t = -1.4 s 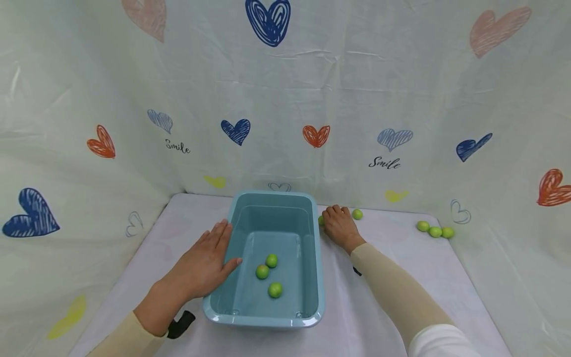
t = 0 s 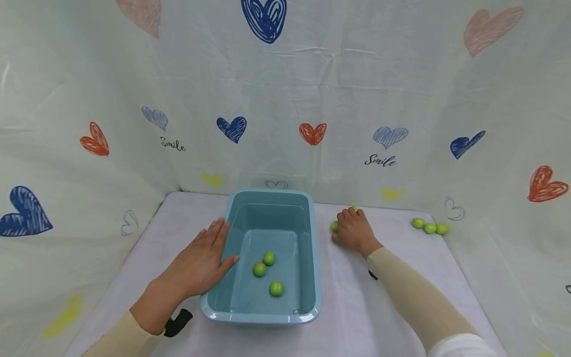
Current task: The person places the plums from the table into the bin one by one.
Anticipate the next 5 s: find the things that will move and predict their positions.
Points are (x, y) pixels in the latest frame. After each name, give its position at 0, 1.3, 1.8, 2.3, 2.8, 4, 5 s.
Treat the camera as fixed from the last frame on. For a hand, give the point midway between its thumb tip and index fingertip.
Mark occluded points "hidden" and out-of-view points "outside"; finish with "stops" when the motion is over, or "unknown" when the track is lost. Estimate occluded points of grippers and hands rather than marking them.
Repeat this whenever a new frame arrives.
green plum: (335, 227) (328, 206) (297, 218) (270, 248) (257, 268) (254, 275) (238, 293)
right hand: (337, 229) (331, 209) (299, 221) (271, 251) (257, 272) (256, 274) (259, 257)

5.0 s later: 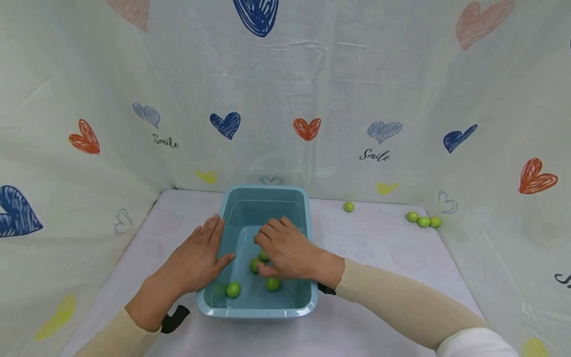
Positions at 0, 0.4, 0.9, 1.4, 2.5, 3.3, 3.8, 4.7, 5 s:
right hand: (255, 254) (288, 209) (320, 193) (314, 203) (300, 213) (304, 210) (302, 207) (330, 215) (333, 215)

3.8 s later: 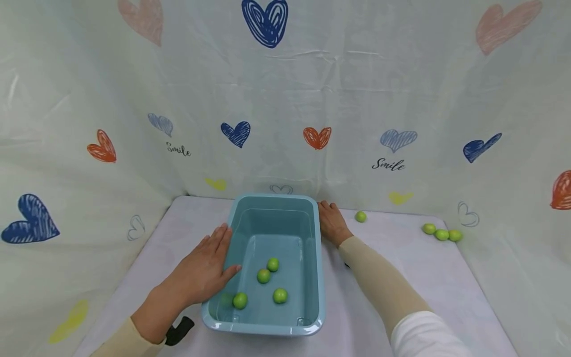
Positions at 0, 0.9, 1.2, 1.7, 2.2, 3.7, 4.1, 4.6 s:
green plum: hidden (337, 223) (340, 223) (343, 220) (340, 220) (279, 252) stops
right hand: (312, 216) (342, 225) (345, 225) (346, 222) (343, 220) (282, 252) stops

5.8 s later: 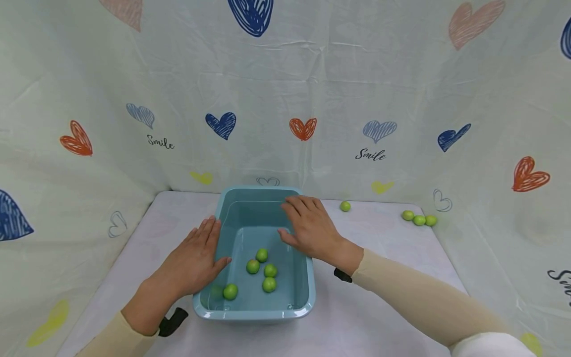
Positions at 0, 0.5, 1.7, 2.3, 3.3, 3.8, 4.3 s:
green plum: (345, 206) (345, 206) (345, 206) (342, 206) (346, 216) stops
right hand: (279, 219) (319, 195) (350, 205) (350, 207) (349, 220) stops

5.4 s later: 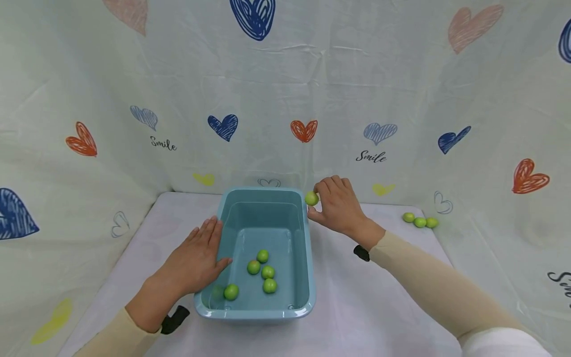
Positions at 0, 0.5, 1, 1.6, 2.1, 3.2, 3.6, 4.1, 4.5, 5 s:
green plum: (311, 198) (283, 212) (272, 224) (268, 223) (268, 222) (264, 244) stops
right hand: (313, 201) (285, 214) (273, 225) (270, 225) (270, 225) (270, 217) (274, 205) (304, 198) (347, 194) (385, 200)

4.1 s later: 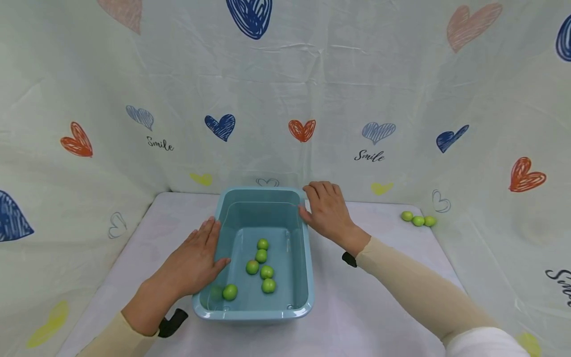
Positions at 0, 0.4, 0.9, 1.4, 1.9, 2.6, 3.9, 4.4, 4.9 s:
green plum: (407, 216) (407, 216) hidden hidden hidden (402, 216) (393, 216) (375, 215) (362, 215)
right hand: (302, 198) (345, 194) (383, 199) (408, 206) (411, 212) (411, 217) (401, 218) (382, 219) (368, 218)

